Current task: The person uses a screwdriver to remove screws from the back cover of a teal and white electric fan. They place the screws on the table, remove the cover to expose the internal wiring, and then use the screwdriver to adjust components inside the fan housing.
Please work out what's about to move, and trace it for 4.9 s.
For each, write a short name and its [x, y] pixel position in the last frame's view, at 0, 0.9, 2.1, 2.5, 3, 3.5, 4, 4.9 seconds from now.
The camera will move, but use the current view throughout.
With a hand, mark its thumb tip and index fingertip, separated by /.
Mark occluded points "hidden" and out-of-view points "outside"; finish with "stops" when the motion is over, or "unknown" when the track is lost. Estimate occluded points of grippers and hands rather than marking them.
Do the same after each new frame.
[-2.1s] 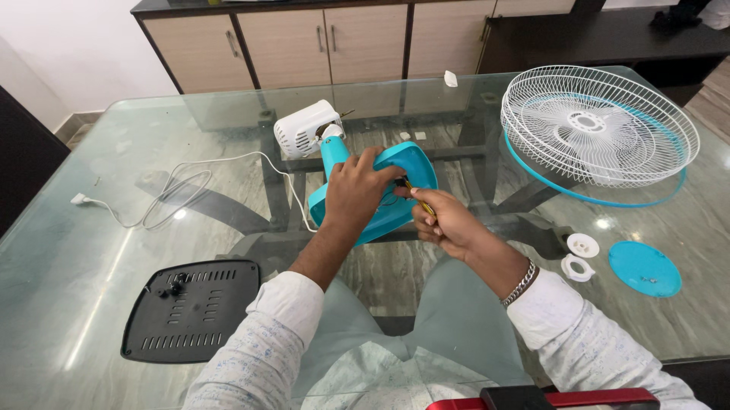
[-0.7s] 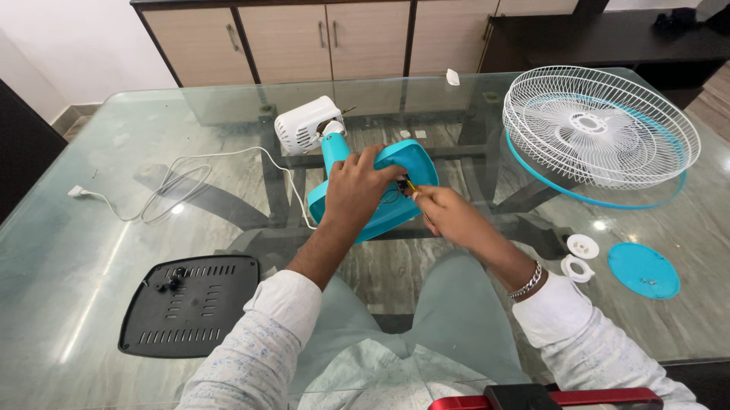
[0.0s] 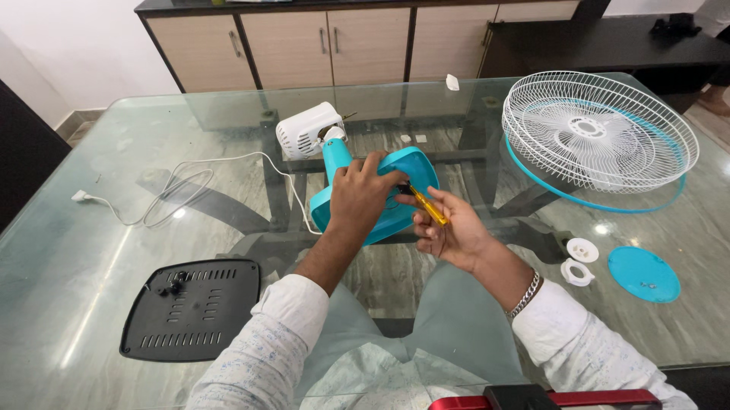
right hand: [435, 193]/[406, 201] [415, 195]/[402, 195] [424, 185]/[416, 214] [427, 197]/[406, 203] [416, 212]/[418, 196] [425, 203]/[401, 211] [414, 217]/[421, 192] [420, 212]/[422, 200]

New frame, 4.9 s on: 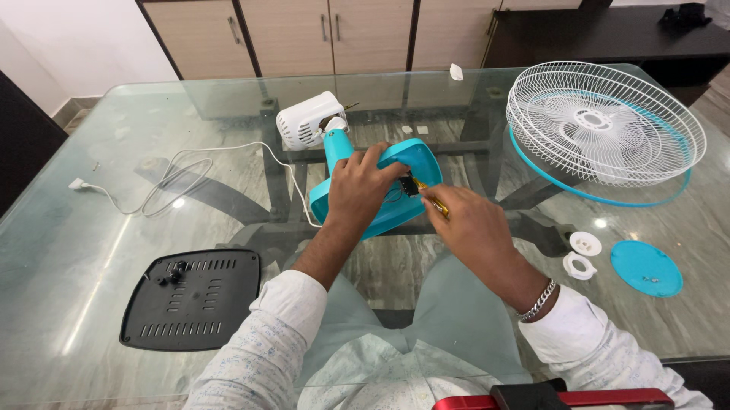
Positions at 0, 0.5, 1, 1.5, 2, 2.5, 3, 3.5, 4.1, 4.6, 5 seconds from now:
right hand: [422, 205]/[424, 192] [426, 197]/[438, 187] [422, 208]/[434, 201] [443, 190]/[455, 178] [438, 203]/[440, 196] [431, 205]/[429, 188] [425, 209]/[442, 204] [439, 221]/[424, 208] [419, 213]/[423, 178] [433, 199]/[445, 181] [433, 208]/[439, 199]

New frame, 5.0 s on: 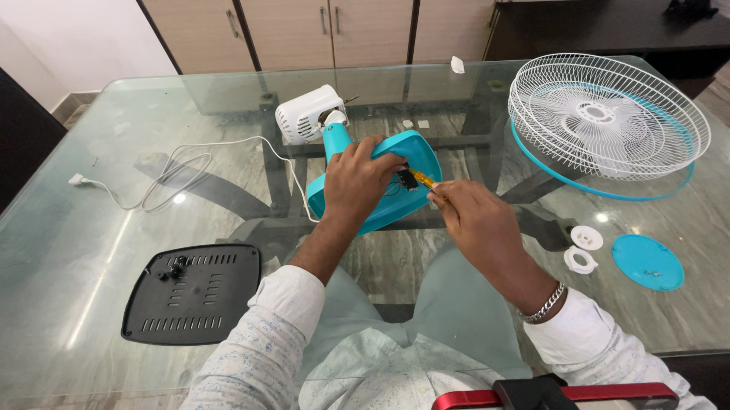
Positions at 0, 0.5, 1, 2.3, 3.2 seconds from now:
yellow-handled screwdriver: [428, 182] [432, 180] [449, 171] [457, 166] [475, 172]
left hand: [401, 169]/[396, 161] [396, 168]/[398, 162] [398, 167]/[396, 160] [394, 168]/[397, 163] [385, 172]/[396, 168]
right hand: [433, 202]/[439, 192] [450, 203]/[450, 190] [462, 187]/[480, 179] [482, 172]/[488, 172] [462, 185]/[463, 183]

